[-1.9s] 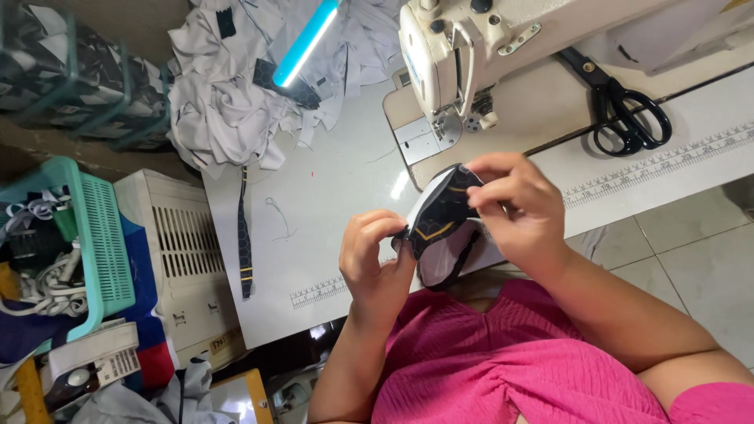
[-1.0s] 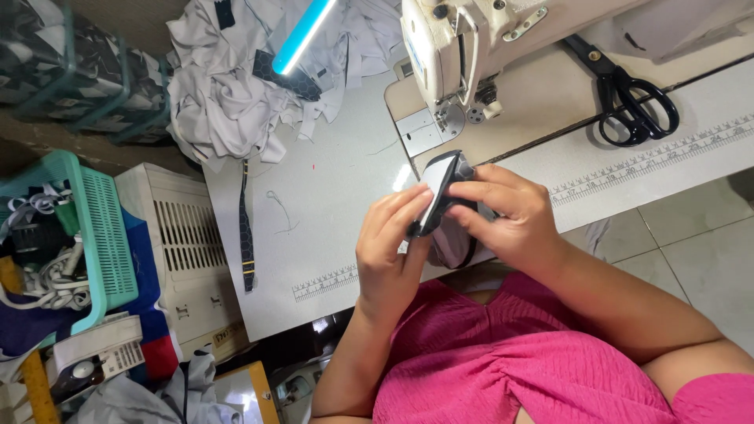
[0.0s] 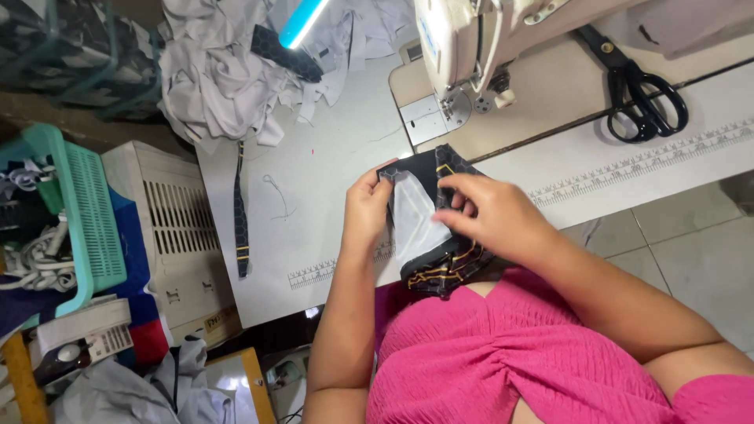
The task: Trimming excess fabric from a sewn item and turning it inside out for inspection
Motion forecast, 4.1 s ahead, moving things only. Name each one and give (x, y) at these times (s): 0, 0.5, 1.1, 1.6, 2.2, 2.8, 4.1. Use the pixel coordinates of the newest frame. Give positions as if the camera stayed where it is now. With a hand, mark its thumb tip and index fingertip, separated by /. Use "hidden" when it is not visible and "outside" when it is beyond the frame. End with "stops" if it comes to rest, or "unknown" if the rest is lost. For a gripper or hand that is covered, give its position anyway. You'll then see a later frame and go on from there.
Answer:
black hexagon-patterned zipper pouch: (431, 224) (434, 223) (439, 220) (444, 224) (445, 225) (434, 224) (446, 222)
left hand: (390, 176)/(397, 161) (387, 176)/(397, 161) (381, 176)/(387, 162) (387, 184)/(386, 171) (393, 181)/(390, 168) (383, 191)/(380, 182) (402, 188)/(398, 178)
right hand: (440, 214)/(439, 185) (449, 248)/(445, 216) (487, 213)/(474, 220) (512, 195)/(492, 198) (497, 198)/(497, 168) (484, 214)/(472, 218) (454, 162)/(459, 156)

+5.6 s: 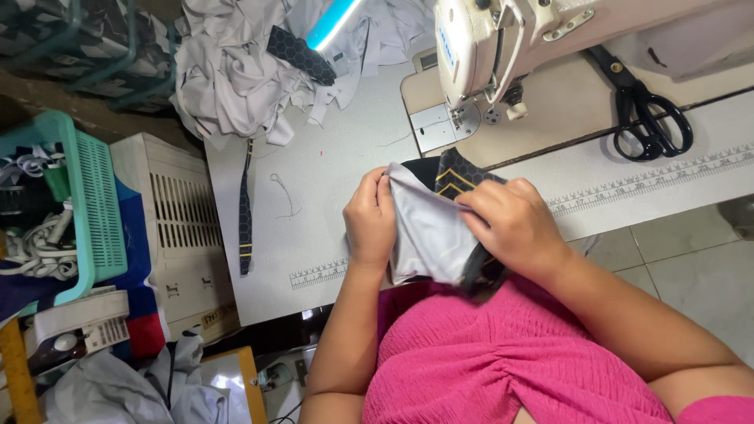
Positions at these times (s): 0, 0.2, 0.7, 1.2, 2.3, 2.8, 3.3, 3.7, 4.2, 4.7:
black hexagon-patterned zipper pouch: (439, 221) (442, 228) (453, 227) (432, 225) (429, 254) (449, 222) (444, 179) (442, 179) (449, 178) (465, 178)
left hand: (380, 177)/(389, 171) (377, 180)/(379, 169) (447, 258)/(434, 239) (344, 242)/(336, 231) (354, 258)/(372, 248) (371, 203)/(389, 209) (473, 213)/(480, 189) (462, 214)/(472, 191) (415, 212)/(428, 207) (413, 211)/(395, 201)
right hand: (462, 215)/(459, 208) (467, 243)/(468, 233) (500, 223)/(509, 214) (528, 215)/(529, 191) (516, 248)/(504, 240) (535, 193)/(528, 190) (490, 239)/(483, 200) (477, 210)/(472, 194) (509, 172)/(511, 166) (535, 169)/(540, 159)

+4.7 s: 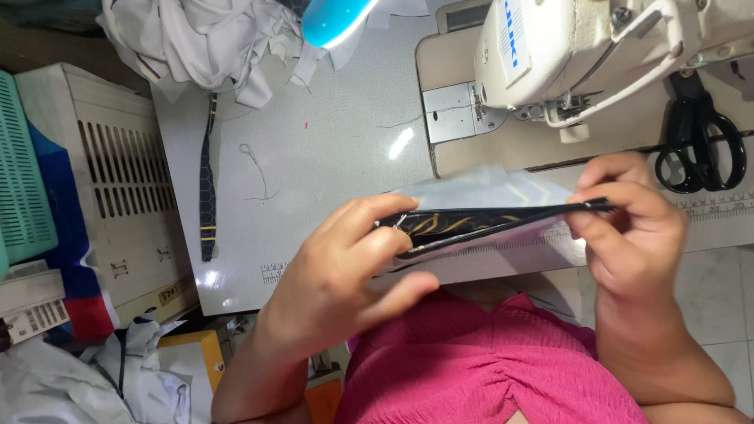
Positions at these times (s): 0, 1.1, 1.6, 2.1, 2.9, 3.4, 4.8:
black hexagon-patterned zipper pouch: (489, 219) (464, 203) (458, 204) (444, 212) (432, 225) (439, 219) (521, 228)
left hand: (424, 269)/(402, 254) (381, 259)/(418, 239) (418, 243)/(430, 211) (378, 228)/(399, 190) (385, 220)/(408, 185) (394, 231)/(412, 204) (449, 200)/(445, 154)
right hand: (569, 210)/(578, 198) (536, 261)/(513, 255) (510, 269)/(503, 265) (522, 251)/(513, 230) (500, 227)/(469, 208) (522, 229)/(518, 203) (554, 172)/(547, 158)

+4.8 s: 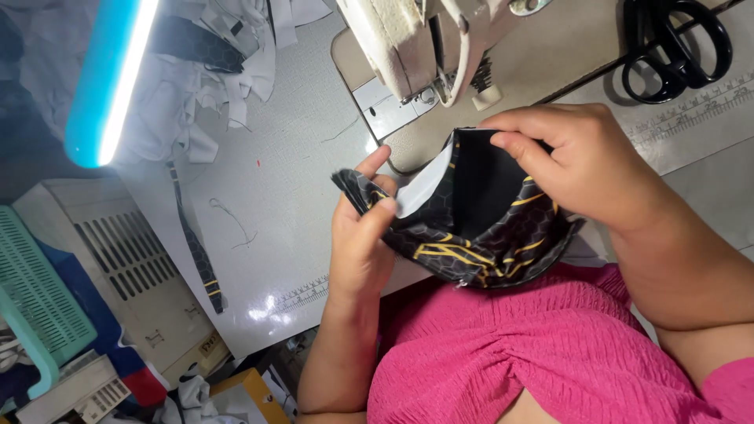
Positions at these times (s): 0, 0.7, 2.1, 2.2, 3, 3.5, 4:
black hexagon-patterned zipper pouch: (471, 212) (515, 219) (607, 183) (603, 186) outside hidden hidden
left hand: (394, 204)/(384, 154) (464, 182)/(462, 159) (617, 118)/(609, 137) (612, 116)/(608, 119) (450, 177)/(460, 156) (371, 165)/(384, 152) (322, 141)/(331, 128)
right hand: (496, 139)/(484, 127) (518, 154)/(509, 147) (665, 141)/(672, 134) (676, 135)/(687, 127) outside (408, 286)/(406, 278) (378, 228)/(378, 228)

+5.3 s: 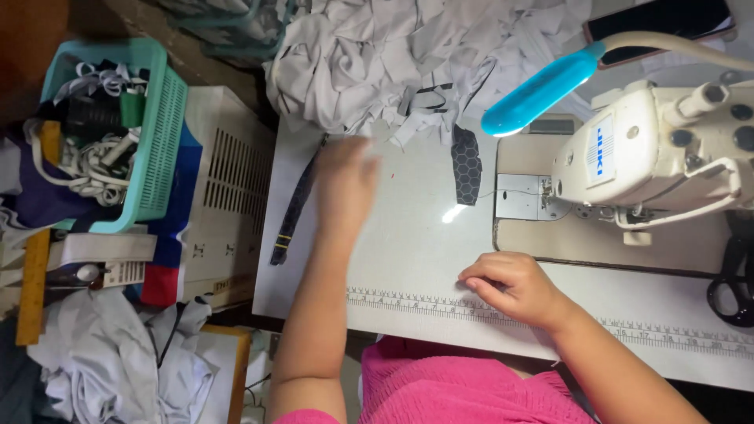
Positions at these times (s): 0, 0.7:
long dark fabric strip with yellow stripes: (296, 206) (494, 240)
left hand: (378, 162)/(371, 144) (477, 261)/(483, 245)
right hand: (467, 279)/(458, 281) (460, 299)/(453, 264)

